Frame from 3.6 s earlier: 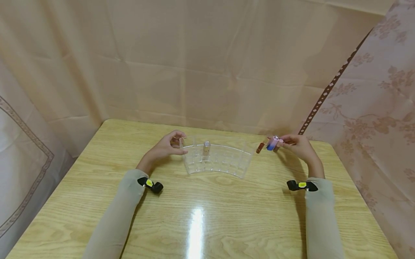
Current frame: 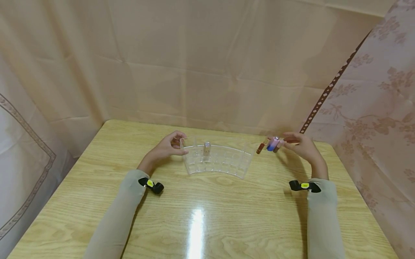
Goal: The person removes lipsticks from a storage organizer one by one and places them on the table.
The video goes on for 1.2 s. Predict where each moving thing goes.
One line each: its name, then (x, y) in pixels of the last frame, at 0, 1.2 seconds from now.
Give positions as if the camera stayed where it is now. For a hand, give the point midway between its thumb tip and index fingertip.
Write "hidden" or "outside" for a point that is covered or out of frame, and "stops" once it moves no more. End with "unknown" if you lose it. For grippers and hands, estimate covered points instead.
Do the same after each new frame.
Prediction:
right hand: (283, 139) (281, 123)

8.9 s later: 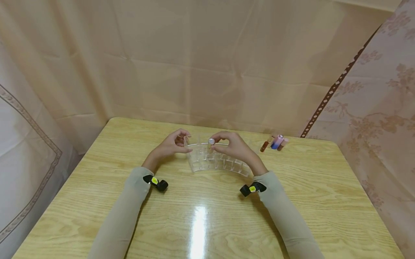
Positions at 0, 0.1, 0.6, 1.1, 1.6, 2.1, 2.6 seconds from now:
gold lipstick with silver top: (211, 146) (211, 146) (211, 146) (211, 145) (212, 145) (215, 145) (220, 144)
right hand: (211, 144) (211, 144) (211, 144) (212, 143) (213, 143) (216, 144) (221, 142)

